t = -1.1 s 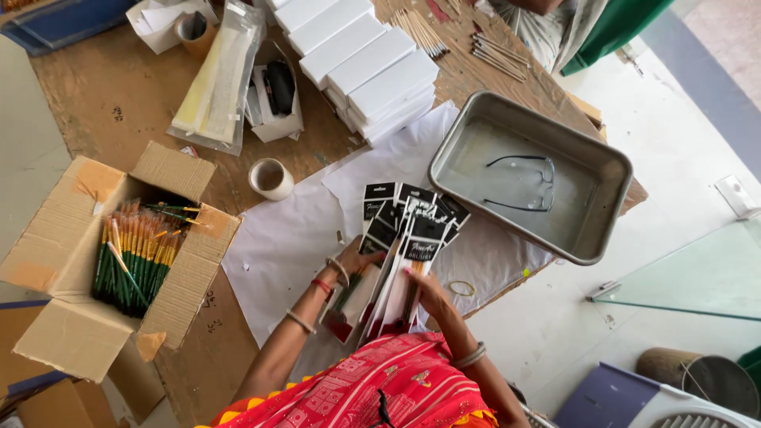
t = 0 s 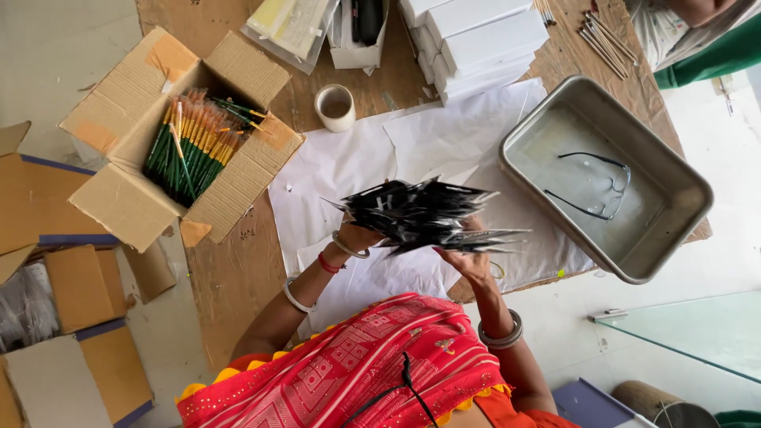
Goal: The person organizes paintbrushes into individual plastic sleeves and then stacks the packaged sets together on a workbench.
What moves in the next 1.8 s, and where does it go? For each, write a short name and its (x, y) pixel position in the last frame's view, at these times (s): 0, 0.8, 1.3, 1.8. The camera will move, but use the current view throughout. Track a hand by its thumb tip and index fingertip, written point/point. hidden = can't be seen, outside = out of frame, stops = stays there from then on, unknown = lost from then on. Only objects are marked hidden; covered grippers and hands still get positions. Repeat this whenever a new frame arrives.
bunch of packaged paintbrush sleeves: (419, 216) (385, 219) (367, 192) (381, 202)
left hand: (395, 232)/(394, 217) (366, 236)/(374, 227) (341, 238)/(344, 228) (359, 230)/(366, 220)
right hand: (421, 259)/(434, 227) (392, 253)/(410, 212) (408, 225)/(415, 196) (425, 216)/(407, 218)

